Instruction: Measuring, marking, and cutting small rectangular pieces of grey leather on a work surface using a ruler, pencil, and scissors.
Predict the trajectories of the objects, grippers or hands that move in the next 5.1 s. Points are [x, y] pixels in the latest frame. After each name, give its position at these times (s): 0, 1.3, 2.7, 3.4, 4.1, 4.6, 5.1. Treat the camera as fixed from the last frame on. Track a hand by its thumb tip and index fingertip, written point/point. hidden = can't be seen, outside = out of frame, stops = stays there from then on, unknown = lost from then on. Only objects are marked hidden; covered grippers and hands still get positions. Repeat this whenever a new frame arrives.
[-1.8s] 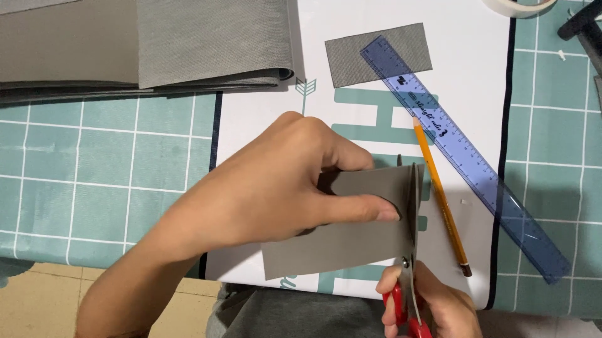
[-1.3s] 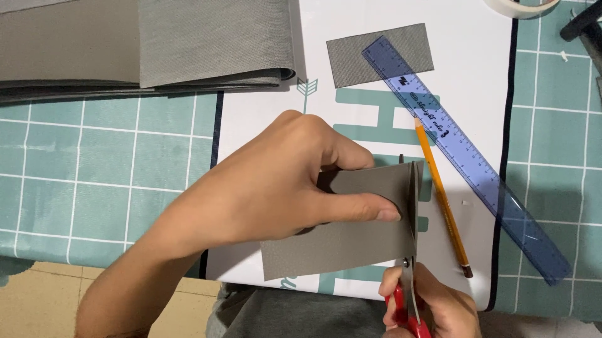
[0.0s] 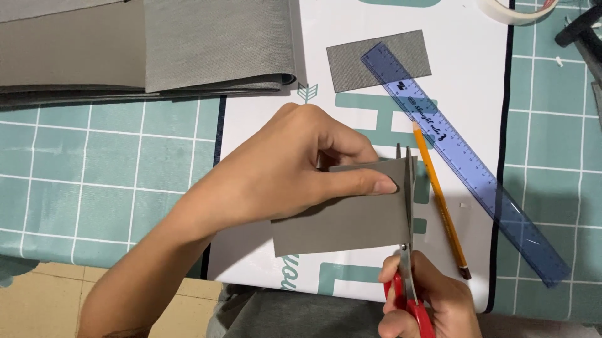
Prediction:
red-handled scissors: [405, 248] [403, 262] [404, 246] [406, 240] [408, 232] [535, 211] [523, 133]
wider grey leather rectangle: [342, 209] [337, 220] [332, 226] [334, 229] [336, 228] [355, 178] [365, 180]
left hand: [395, 188]/[334, 198] [394, 192]/[311, 180] [391, 202]/[323, 204] [393, 207]/[332, 213] [394, 205]/[337, 214] [394, 158]/[376, 165] [388, 124]/[373, 155]
right hand: [371, 310]/[385, 289] [365, 315]/[382, 291] [358, 313]/[374, 281] [376, 316]/[379, 291] [372, 294]/[378, 277] [429, 238]/[437, 215] [422, 192]/[439, 167]

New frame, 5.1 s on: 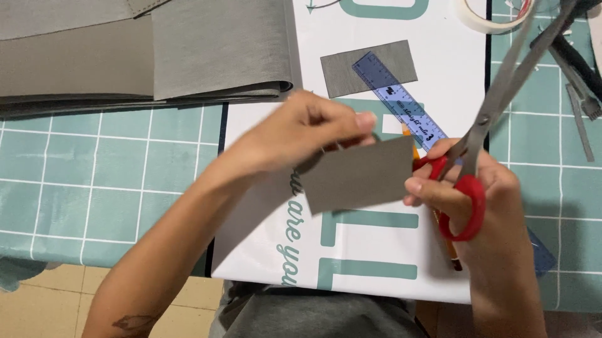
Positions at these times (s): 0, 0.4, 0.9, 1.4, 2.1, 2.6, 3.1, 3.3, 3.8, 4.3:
red-handled scissors: [483, 122] [523, 90] [524, 92] [528, 26] [525, 47] [498, 66] [481, 58] stops
wider grey leather rectangle: [357, 176] [371, 152] [377, 149] [378, 126] [377, 72] [376, 124] [313, 97] [325, 117] [340, 139] [348, 125]
narrower grey leather rectangle: [369, 69] [369, 69] [369, 69] [369, 69] [393, 72] [412, 85] [435, 87] [429, 93] [396, 115] [379, 132]
blue transparent ruler: [449, 160] [447, 153] [488, 143] [501, 138] stops
left hand: [373, 121]/[363, 151] [329, 87]/[341, 80] [373, 174]/[349, 111] [358, 119]/[354, 110] [362, 87]/[357, 65] [371, 139]/[387, 104] [314, 86]/[293, 92] [335, 84]/[293, 99] [364, 131]/[371, 135] [356, 152]/[382, 134]
right hand: [410, 186]/[425, 163] [449, 151]/[484, 125] [474, 141]/[508, 118] [458, 84]/[498, 55] [470, 104]/[511, 71] [492, 94]/[513, 60] [484, 77]/[490, 68] [478, 82]/[479, 75] [425, 100]/[437, 94] [400, 121]/[415, 114]

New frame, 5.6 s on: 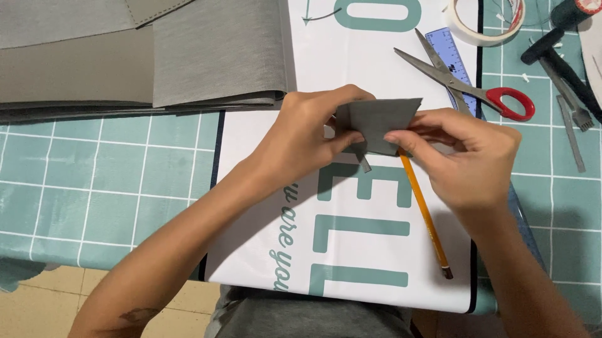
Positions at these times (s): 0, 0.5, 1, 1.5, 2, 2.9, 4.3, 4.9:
wider grey leather rectangle: [357, 122] [357, 116] [356, 118] [358, 113] [359, 126] [363, 126] [390, 121] [391, 123]
narrower grey leather rectangle: [386, 124] [393, 115] [393, 121] [394, 113] [392, 130] [383, 126] [385, 119] [386, 122]
left hand: [356, 136]/[367, 109] [365, 137]/[355, 130] [362, 132]/[353, 130] [365, 135]/[353, 130] [368, 162]/[375, 142] [363, 128]/[359, 134] [365, 123]/[339, 120] [363, 109]/[300, 116]
right hand: [388, 134]/[402, 125] [384, 138]/[402, 141] [391, 138]/[394, 127] [388, 139]/[401, 138] [399, 140]/[401, 122] [409, 137]/[413, 113] [425, 118]/[423, 108] [428, 117]/[425, 111]

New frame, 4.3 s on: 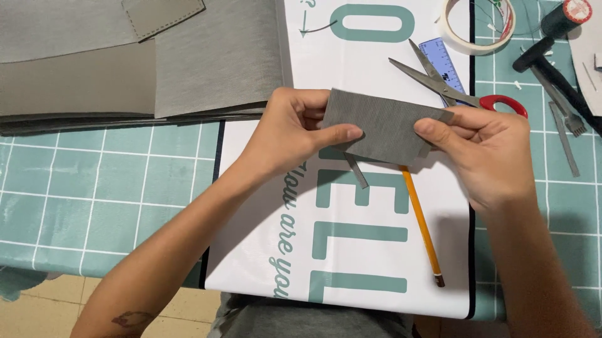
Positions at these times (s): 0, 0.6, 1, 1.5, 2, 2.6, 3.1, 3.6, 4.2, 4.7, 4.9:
left hand: [361, 132]/[336, 130] [359, 119]/[298, 125] [358, 118]/[297, 125] [356, 118]/[296, 123] [356, 113]/[300, 132] [357, 112]/[306, 134] [356, 114]/[304, 133] stops
right hand: [420, 126]/[418, 116] [422, 125]/[420, 119] [423, 123]/[420, 114] [425, 121]/[422, 116] [428, 120]/[425, 126] [426, 125]/[423, 118] [425, 124]/[426, 119] [427, 118]/[446, 144] [429, 117]/[440, 138] [429, 117]/[439, 138] [428, 118]/[444, 141]

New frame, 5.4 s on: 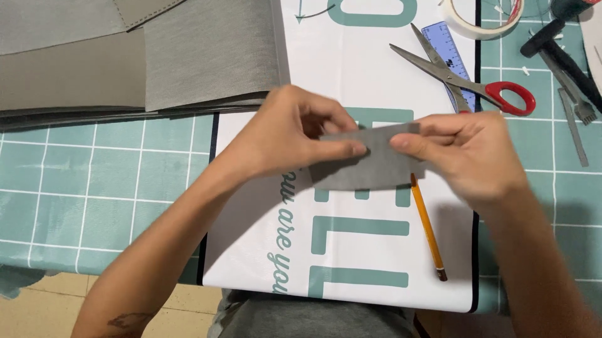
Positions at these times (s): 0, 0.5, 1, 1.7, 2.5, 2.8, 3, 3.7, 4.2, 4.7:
wider grey leather rectangle: [369, 159] [352, 163] [416, 119] [382, 129] [366, 131] [363, 143] [357, 157] [346, 159] hidden hidden
narrower grey leather rectangle: [361, 159] [343, 164] [312, 126] [361, 134] [354, 131] [354, 143] [347, 157] stops
left hand: [364, 149]/[357, 146] [355, 152]/[346, 152] [323, 111]/[319, 115] [362, 129]/[354, 122] [330, 140]/[332, 123] [329, 155]/[321, 129] [320, 156]/[319, 139] [319, 156]/[321, 127] [320, 161]/[321, 136] [306, 213]/[302, 183]
right hand: [396, 139]/[397, 153] [394, 151]/[390, 131] [456, 112]/[435, 109] [408, 124]/[412, 95] [375, 149]/[387, 117] [382, 156]/[390, 122] [377, 167]/[378, 130] [381, 141]/[381, 134] [377, 149]/[378, 131] [381, 151]/[381, 129]

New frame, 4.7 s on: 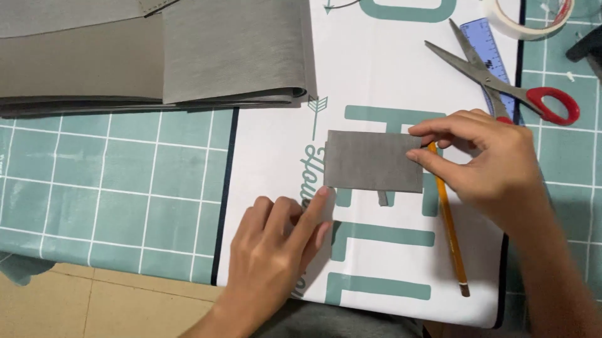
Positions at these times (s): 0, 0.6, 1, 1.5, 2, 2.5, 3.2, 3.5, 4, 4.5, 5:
left hand: [328, 219]/[327, 189] [328, 223]/[328, 190] [329, 222]/[330, 188] [330, 222]/[328, 186] [329, 220]/[327, 186] [330, 219]/[327, 184] [328, 210]/[327, 187] [329, 212]/[325, 187] [334, 214]/[326, 186] [332, 212]/[327, 186] [328, 204]/[327, 186]
right hand: [410, 157]/[412, 134] [409, 158]/[410, 134] [409, 158]/[410, 133] [410, 157]/[410, 133] [408, 165]/[409, 134] [407, 167]/[409, 136] [387, 187]/[384, 159] stops

